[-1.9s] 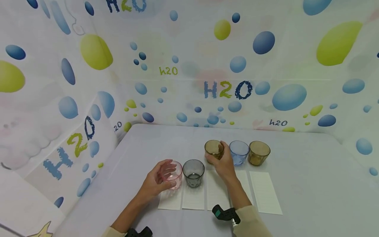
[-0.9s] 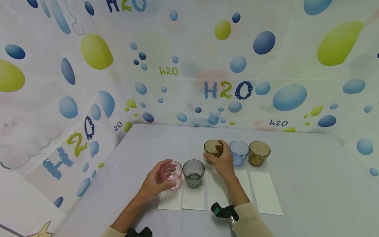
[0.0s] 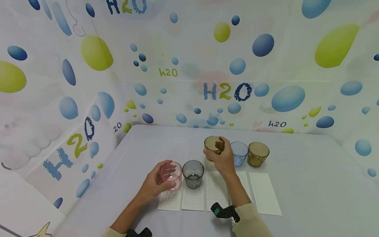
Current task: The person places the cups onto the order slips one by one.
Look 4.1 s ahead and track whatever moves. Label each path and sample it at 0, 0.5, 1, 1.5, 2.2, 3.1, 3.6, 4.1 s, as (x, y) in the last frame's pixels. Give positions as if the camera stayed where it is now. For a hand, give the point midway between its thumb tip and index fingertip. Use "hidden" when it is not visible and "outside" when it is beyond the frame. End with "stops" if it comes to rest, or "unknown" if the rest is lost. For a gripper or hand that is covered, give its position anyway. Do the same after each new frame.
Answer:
amber glass cup: (214, 147) (215, 145) (217, 143) (219, 144) (216, 150) (214, 161) (213, 167) (213, 169)
right hand: (208, 143) (209, 140) (211, 138) (212, 139) (208, 147) (208, 159) (208, 165) (207, 167)

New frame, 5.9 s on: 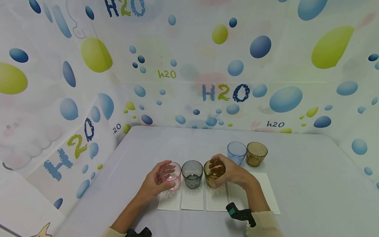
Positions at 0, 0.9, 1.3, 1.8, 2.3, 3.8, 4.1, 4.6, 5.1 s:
right hand: (206, 173) (209, 156) (212, 147) (218, 142) (223, 139) (226, 141) (226, 140) (229, 139) (235, 138)

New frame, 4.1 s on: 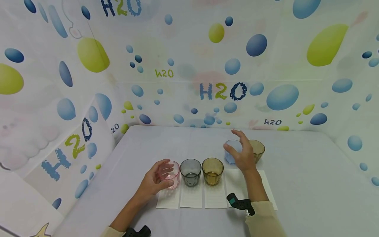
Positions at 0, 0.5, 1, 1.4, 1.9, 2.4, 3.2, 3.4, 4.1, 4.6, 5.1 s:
right hand: (224, 138) (226, 137) (233, 136) (233, 136) (232, 136) (229, 137) (227, 138) (227, 139) (225, 141) stops

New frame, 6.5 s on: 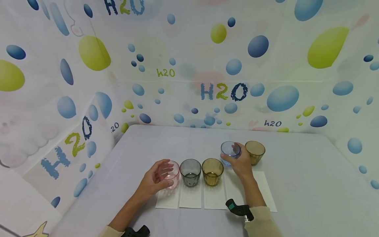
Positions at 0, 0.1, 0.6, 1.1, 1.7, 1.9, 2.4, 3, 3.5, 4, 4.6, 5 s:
blue glass cup: (230, 153) (230, 153) (232, 152) (234, 151) (235, 155) (235, 156) (236, 159) (236, 164) (237, 168) stops
right hand: (224, 149) (224, 148) (225, 147) (227, 146) (227, 150) (228, 151) (229, 155) (229, 160) (231, 164) (230, 166) (230, 168) (230, 162)

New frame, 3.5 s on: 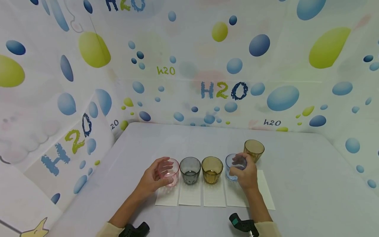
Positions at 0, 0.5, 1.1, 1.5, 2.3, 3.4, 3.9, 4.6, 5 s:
right hand: (230, 163) (229, 165) (229, 166) (229, 160) (238, 141) (248, 134) (250, 136) (250, 137) (250, 140)

